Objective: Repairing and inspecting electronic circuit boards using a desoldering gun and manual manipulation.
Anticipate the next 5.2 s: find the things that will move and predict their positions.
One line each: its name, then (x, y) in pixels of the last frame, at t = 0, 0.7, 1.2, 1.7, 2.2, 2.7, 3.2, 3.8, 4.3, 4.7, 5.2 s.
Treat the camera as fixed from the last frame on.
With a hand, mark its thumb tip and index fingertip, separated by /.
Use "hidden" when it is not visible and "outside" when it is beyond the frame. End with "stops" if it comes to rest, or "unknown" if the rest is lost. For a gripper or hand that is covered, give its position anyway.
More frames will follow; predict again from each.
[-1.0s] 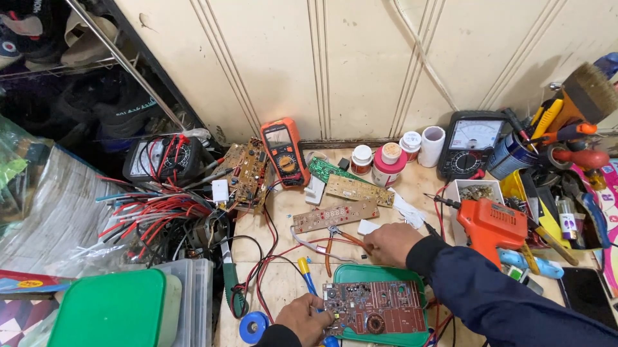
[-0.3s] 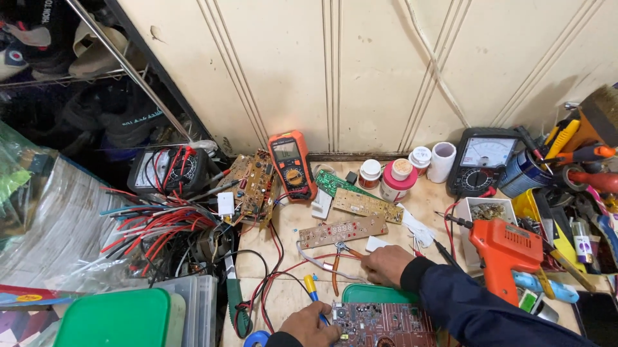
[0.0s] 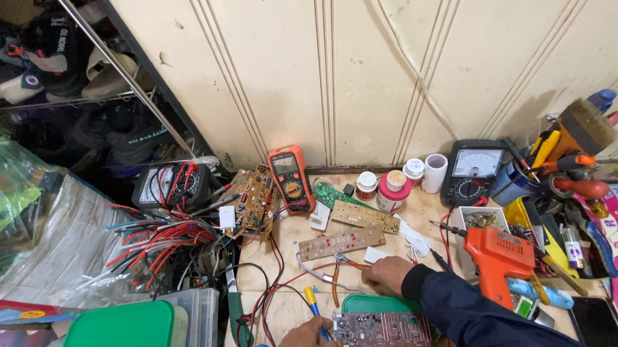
reddish-brown circuit board with copper coil: (383, 334) (383, 334) (383, 334) (383, 334) (375, 329) (350, 289) (376, 277) (362, 293) stops
shallow green plastic tray: (386, 323) (386, 323) (386, 323) (386, 323) (379, 327) (363, 285) (385, 274) (372, 291) stops
small black electronic component: hidden hidden hidden hidden hidden hidden hidden (480, 259) (428, 247) (408, 251) (393, 230)
left hand: (340, 342)/(328, 330) (323, 333)/(315, 318) (264, 326)/(255, 324) outside/(325, 319) (387, 345)/(398, 316) (363, 325)/(379, 277) (422, 317)/(395, 270) (464, 273)/(469, 260) (416, 258)/(416, 251) (396, 263)/(397, 256) (381, 246)/(379, 242)
right hand: (376, 286)/(376, 285) (382, 291)/(382, 289) (376, 291)/(376, 288) (369, 267)/(370, 259) (445, 222)/(443, 224) (438, 305)/(425, 301) (453, 325)/(441, 312) (499, 257)/(471, 257) (445, 254)/(429, 255) (426, 249)/(407, 259) (411, 227)/(397, 234)

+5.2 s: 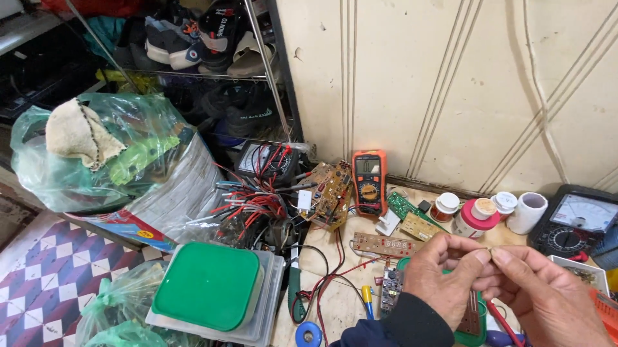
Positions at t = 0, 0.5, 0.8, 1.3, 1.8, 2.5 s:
small black electronic component: (491, 252) (474, 256) (474, 257) (475, 260) (470, 260) (475, 258)
left hand: (482, 260)/(478, 256) (458, 262)/(465, 253) (462, 264)/(465, 254) (469, 270)/(463, 263) (457, 264)/(454, 258) (465, 266)/(464, 265)
right hand: (507, 256)/(487, 260) (494, 256)/(474, 254) (493, 257)/(474, 257) (489, 262)/(471, 263) (489, 263)/(470, 262) (492, 265)/(474, 259)

